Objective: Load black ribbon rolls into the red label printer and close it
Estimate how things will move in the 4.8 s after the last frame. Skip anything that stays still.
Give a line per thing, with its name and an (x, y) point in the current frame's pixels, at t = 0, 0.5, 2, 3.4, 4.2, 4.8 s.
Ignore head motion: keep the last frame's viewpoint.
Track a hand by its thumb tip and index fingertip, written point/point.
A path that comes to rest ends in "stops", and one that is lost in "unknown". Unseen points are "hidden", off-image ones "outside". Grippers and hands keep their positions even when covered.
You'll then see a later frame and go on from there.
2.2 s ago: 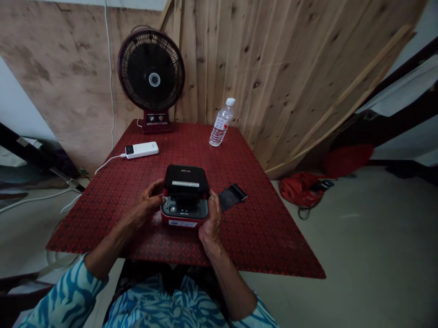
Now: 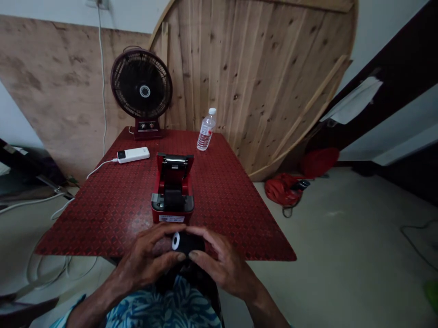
black ribbon roll with white core: (188, 242) (224, 208) (220, 212) (180, 233) (179, 190) (172, 190)
black ribbon roll with white core: (173, 196) (173, 196) (128, 179) stops
left hand: (179, 251)/(184, 226) (165, 190)/(170, 185) (133, 179)/(131, 173) (175, 245)/(188, 216) (176, 190)/(183, 184) (173, 190)/(178, 193)
right hand: (193, 252)/(183, 230) (223, 211)/(220, 203) (218, 213)/(216, 205) (194, 235)/(180, 225) (225, 216)/(221, 210) (226, 218)/(220, 212)

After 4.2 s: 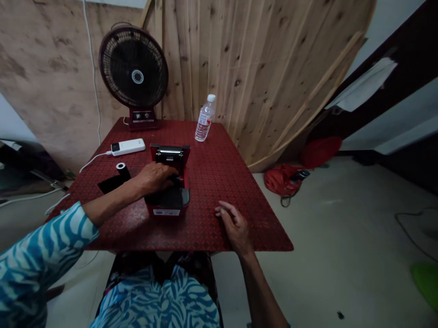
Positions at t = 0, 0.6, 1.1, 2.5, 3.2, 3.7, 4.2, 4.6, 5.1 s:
left hand: (171, 183)/(179, 177) (168, 184)/(173, 187) (165, 198)/(168, 186) (162, 210)/(171, 209) (153, 198)/(159, 190) (157, 179)/(155, 164) (148, 191)/(153, 173) stops
right hand: (222, 209)/(218, 203) (222, 211)/(217, 205) (222, 210)/(217, 205) (200, 164)/(197, 157) (186, 178)/(186, 170) (186, 179)/(187, 168) (194, 190)/(191, 182) (194, 192)/(190, 186) (192, 193)/(189, 186)

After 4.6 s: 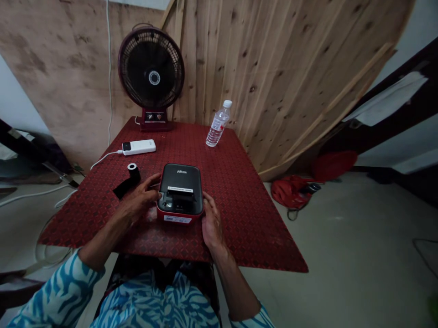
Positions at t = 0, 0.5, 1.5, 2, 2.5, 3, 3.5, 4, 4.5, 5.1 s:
black ribbon roll with white core: hidden (182, 188) (180, 188) (179, 189) (200, 214) (209, 221) (229, 189) stops
black ribbon roll with white core: (134, 173) (134, 173) (134, 173) (134, 173) (134, 173) (134, 173) (133, 173) (128, 177) (149, 195) (179, 187)
left hand: (161, 196)/(164, 173) (160, 196)/(163, 174) (179, 183)/(180, 185) (177, 189)/(185, 187) (186, 215)/(199, 197) (191, 224)/(196, 193) (128, 175)/(127, 167) (126, 176)/(131, 169) (144, 183)/(158, 184) (178, 186)/(184, 180)
right hand: (205, 199)/(200, 192) (204, 200)/(200, 192) (204, 202)/(200, 193) (203, 202)/(200, 195) (216, 204)/(212, 192) (211, 218)/(209, 203) (225, 186)/(227, 180) (233, 192)/(237, 181) (250, 214)/(251, 203) (247, 215)/(245, 205)

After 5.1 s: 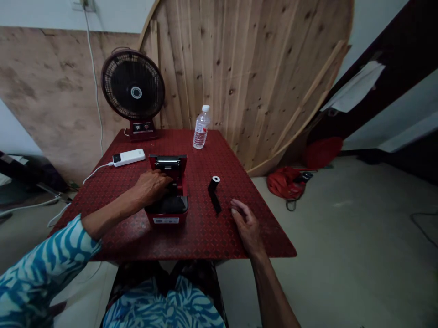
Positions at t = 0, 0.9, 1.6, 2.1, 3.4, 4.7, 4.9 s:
left hand: (166, 190)/(172, 183) (159, 205)/(163, 195) (161, 211)/(166, 209) (156, 216)/(167, 213) (150, 197)/(153, 178) (169, 187)/(170, 189) (166, 192)/(170, 191)
right hand: (233, 209)/(232, 201) (235, 209)/(234, 201) (252, 211)/(252, 201) (192, 155)/(181, 162) (191, 188)/(187, 180) (195, 190)/(189, 184) (195, 191)/(189, 185)

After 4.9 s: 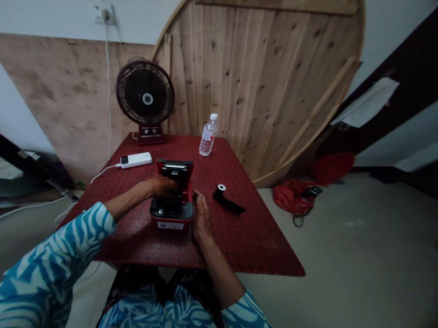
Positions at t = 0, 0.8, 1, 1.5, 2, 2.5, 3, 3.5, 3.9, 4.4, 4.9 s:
black ribbon roll with white core: (220, 192) (220, 192) (220, 192) (220, 192) (220, 192) (220, 192) (225, 203) (189, 236) (183, 230) (171, 227) (173, 229)
black ribbon roll with white core: (172, 194) (177, 193) (184, 202) (220, 160) (206, 175) stops
left hand: (170, 196)/(174, 196) (172, 201)/(177, 189) (178, 208)/(181, 196) (144, 203)/(145, 194) (146, 207)/(150, 202) (145, 206)/(148, 201) (141, 203)/(144, 196) (179, 232)/(186, 220) (172, 231)/(179, 218) (165, 233)/(172, 209) (166, 245)/(164, 219)
right hand: (199, 197)/(193, 190) (198, 197)/(200, 185) (185, 208)/(186, 186) (220, 161)/(220, 152) (204, 173)/(205, 169) (224, 189)/(216, 183) (228, 204)/(223, 194) (198, 240)/(189, 224) (199, 231)/(194, 233) (206, 225)/(201, 220) (178, 245)/(177, 229)

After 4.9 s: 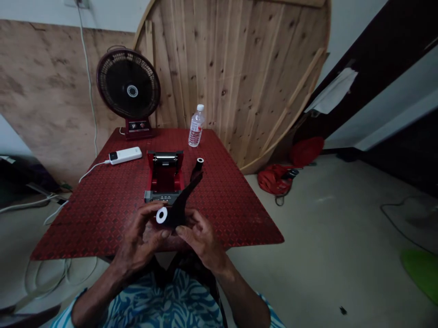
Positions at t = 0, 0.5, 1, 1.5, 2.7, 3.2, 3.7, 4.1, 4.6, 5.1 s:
red label printer with black lid: (165, 182) (165, 182) (165, 182) (165, 182) (167, 191) stops
black ribbon roll with white core: (169, 216) (154, 183) (163, 186) (164, 186) hidden hidden hidden hidden (166, 187) (165, 187)
left hand: (164, 230)/(161, 207) (151, 192)/(149, 187) (154, 183)/(166, 180) (157, 184)/(167, 182) (164, 213)/(170, 211) (151, 182)/(148, 170) (149, 193)/(151, 178) (148, 196)/(151, 176) (148, 197)/(152, 176) (158, 178)/(169, 176)
right hand: (176, 228)/(173, 215) (194, 220)/(190, 208) (201, 217)/(195, 213) (201, 218)/(195, 214) (185, 161)/(179, 167) (182, 184)/(182, 173) (189, 188)/(187, 180) (190, 192)/(185, 186) stops

